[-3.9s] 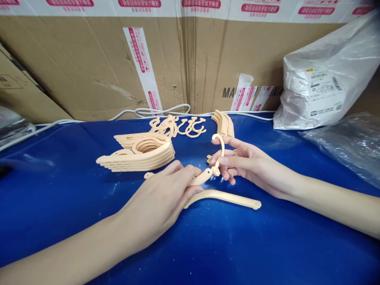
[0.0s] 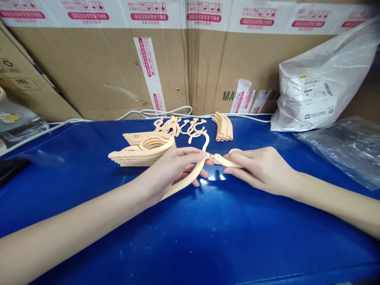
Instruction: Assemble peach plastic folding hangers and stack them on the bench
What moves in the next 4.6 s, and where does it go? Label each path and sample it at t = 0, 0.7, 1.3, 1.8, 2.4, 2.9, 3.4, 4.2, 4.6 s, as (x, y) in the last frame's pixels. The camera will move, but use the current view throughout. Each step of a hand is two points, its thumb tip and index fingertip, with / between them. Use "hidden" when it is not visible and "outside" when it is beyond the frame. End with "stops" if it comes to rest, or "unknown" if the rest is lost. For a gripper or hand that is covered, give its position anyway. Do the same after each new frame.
peach plastic hanger hook: (207, 139) (212, 143) (212, 140) (212, 142) (211, 148) (219, 150) (226, 151) (240, 154) (241, 158)
long curved peach hanger arm: (185, 182) (185, 191) (185, 193) (186, 192) (190, 191) (223, 184) (229, 187) (244, 167) (238, 168)
long curved peach hanger arm: (230, 163) (228, 169) (228, 175) (227, 176) (236, 173) (225, 153) (232, 143) (239, 146) (235, 149)
small peach hanger end piece: (211, 160) (211, 160) (211, 160) (211, 160) (211, 160) (211, 160) (211, 160) (207, 164) (208, 169)
left hand: (210, 155)/(211, 158) (216, 161)/(218, 165) (216, 164)/(217, 170) (215, 167)/(215, 173) (214, 172)/(214, 186) (222, 190)/(211, 200) (221, 190)/(213, 187) (214, 181)/(200, 181) (210, 175)/(205, 170)
right hand: (227, 172)/(226, 166) (226, 173)/(219, 161) (227, 181)/(217, 168) (225, 181)/(215, 175) (224, 179)/(221, 158) (226, 169)/(219, 166) (240, 154)/(234, 156) (252, 145)/(240, 145) (234, 168)/(237, 162)

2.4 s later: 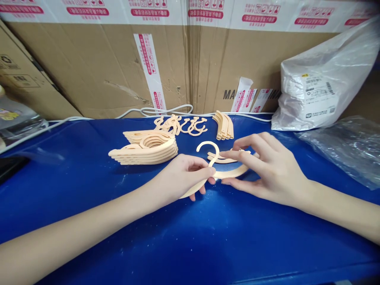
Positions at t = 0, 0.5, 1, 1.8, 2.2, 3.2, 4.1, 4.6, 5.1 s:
peach plastic hanger hook: (214, 146) (221, 148) (228, 150) (242, 152) (243, 157) (240, 148) (242, 144) stops
long curved peach hanger arm: (192, 189) (225, 183) (231, 185) (246, 166) (240, 167) (232, 168) (236, 167) (232, 169) (234, 173)
long curved peach hanger arm: (237, 172) (226, 151) (233, 142) (240, 145) (236, 148) (249, 137) (248, 132) stops
small peach hanger end piece: (226, 161) (226, 161) (226, 161) (208, 162) (209, 167) (214, 168) (209, 166) (212, 173) (214, 175)
left hand: (216, 171)/(216, 184) (225, 188)/(214, 198) (223, 188)/(215, 185) (216, 180)/(202, 180) (212, 173)/(207, 168) (208, 170)/(205, 173) (215, 170)/(202, 177) (230, 183)/(207, 181) (227, 180)/(207, 180)
right hand: (226, 177)/(224, 156) (228, 168)/(222, 164) (242, 153)/(236, 155) (254, 143)/(242, 144) (237, 166)/(239, 160) (232, 173)/(229, 166) (238, 172)/(229, 163) (237, 172)/(229, 163) (238, 176)/(228, 165)

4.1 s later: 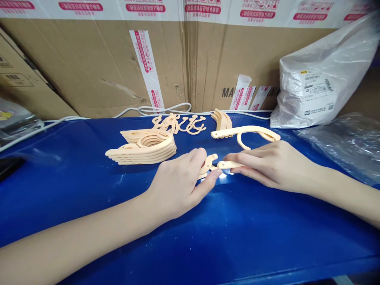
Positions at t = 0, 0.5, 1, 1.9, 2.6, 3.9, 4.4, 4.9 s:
peach plastic hanger hook: (241, 142) (242, 141) (242, 144) (241, 147) (237, 153) (225, 146) (232, 143) (234, 138)
long curved peach hanger arm: (235, 165) (231, 167) (233, 171) (232, 176) (234, 177) (232, 167) (239, 179) (237, 173)
long curved peach hanger arm: (247, 129) (248, 127) (248, 129) (248, 132) (244, 141) (227, 134) (233, 132) (235, 129)
small peach hanger end piece: (207, 165) (211, 172) (212, 174) (216, 175) (216, 175) (203, 188) (156, 176) (219, 141)
left hand: (214, 168)/(200, 176) (229, 182)/(206, 179) (225, 179)/(205, 178) (223, 179)/(203, 181) (219, 177)/(199, 178) (214, 170)/(212, 190) (207, 188)/(204, 187) (206, 168)/(212, 167)
right hand: (237, 171)/(228, 161) (236, 171)/(228, 161) (237, 174)/(227, 163) (238, 178)/(226, 166) (235, 182)/(224, 175) (248, 155)/(239, 151) (246, 145)/(231, 144) (245, 141)/(235, 141)

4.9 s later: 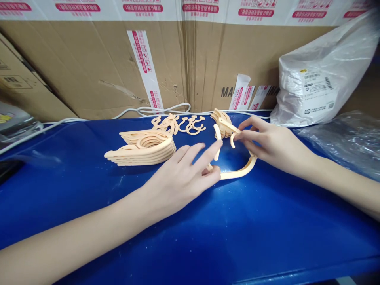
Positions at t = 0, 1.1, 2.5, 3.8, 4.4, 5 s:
peach plastic hanger hook: (233, 139) (228, 149) (223, 155) (207, 165) stops
long curved peach hanger arm: (236, 174) (234, 179) (221, 178) (207, 145) (204, 151) (209, 150)
long curved peach hanger arm: (235, 130) (231, 138) (229, 152) (215, 177) (206, 190) (208, 190)
small peach hanger end piece: (218, 142) (230, 171) (226, 176) (207, 153) (209, 156) hidden
small peach hanger end piece: (207, 167) (207, 167) (207, 167) hidden (253, 177) (246, 165)
left hand: (204, 170)/(211, 168) (210, 177)/(212, 170) (216, 169)/(204, 154) (198, 157)/(197, 156) (199, 154)/(194, 158) (213, 168)/(209, 163)
right hand: (245, 141)/(234, 141) (241, 151)/(230, 150) (235, 163)/(231, 164) (215, 177)/(218, 168) (237, 162)/(230, 166) (234, 163)/(240, 164)

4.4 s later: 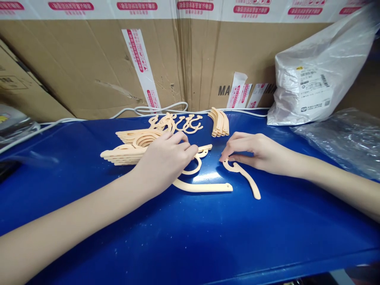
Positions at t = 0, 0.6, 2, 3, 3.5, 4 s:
long curved peach hanger arm: (199, 188) (200, 187) (202, 164) (205, 164) stops
small peach hanger end piece: (243, 174) (238, 163) (227, 152) (227, 156) (227, 160) (226, 163)
left hand: (192, 152)/(188, 156) (205, 165)/(202, 161) (209, 165)/(203, 170) (208, 167)/(206, 169) (208, 169)/(210, 166) (208, 169)/(211, 166)
right hand: (229, 159)/(223, 164) (227, 161)/(233, 162) (226, 157)/(222, 160) (221, 161)/(233, 168) (222, 165)/(232, 165) (222, 164)/(234, 163)

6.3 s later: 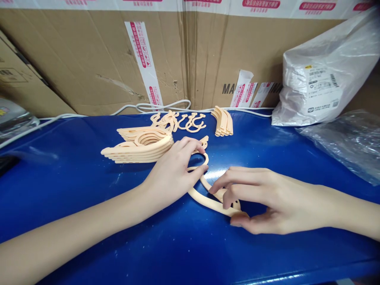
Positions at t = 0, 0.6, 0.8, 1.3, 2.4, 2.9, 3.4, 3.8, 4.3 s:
peach plastic hanger hook: (204, 159) (205, 160) (211, 161) (218, 167) (213, 161) (209, 159) (208, 161) (179, 132) (128, 124)
long curved peach hanger arm: (199, 142) (200, 146) (195, 158) (203, 182) (220, 181) (221, 183) (221, 183) (198, 150) (136, 136)
long curved peach hanger arm: (211, 203) (207, 184) (214, 184) (232, 178) (224, 149) (224, 146) (223, 147) (196, 114) (136, 114)
small peach hanger end piece: (203, 146) (207, 150) (208, 151) (207, 165) (206, 172) (204, 174) (203, 174) (173, 144) (118, 132)
small peach hanger end piece: (214, 191) (202, 174) (213, 176) (224, 174) (224, 155) (225, 152) (225, 153) (199, 121) (140, 118)
left hand: (204, 164)/(205, 158) (207, 169)/(207, 152) (210, 168)/(210, 155) (195, 164)/(211, 154) (219, 189)/(217, 147) (226, 201)/(219, 143) (224, 195)/(216, 143) (199, 158)/(194, 118) (136, 136)/(140, 112)
right hand: (234, 221)/(229, 217) (238, 185)/(213, 191) (238, 170)/(220, 179) (237, 165)/(229, 166) (230, 154)/(232, 160) (231, 156)/(239, 168) (229, 158)/(237, 169) (236, 147)/(234, 164) (228, 171)/(220, 166)

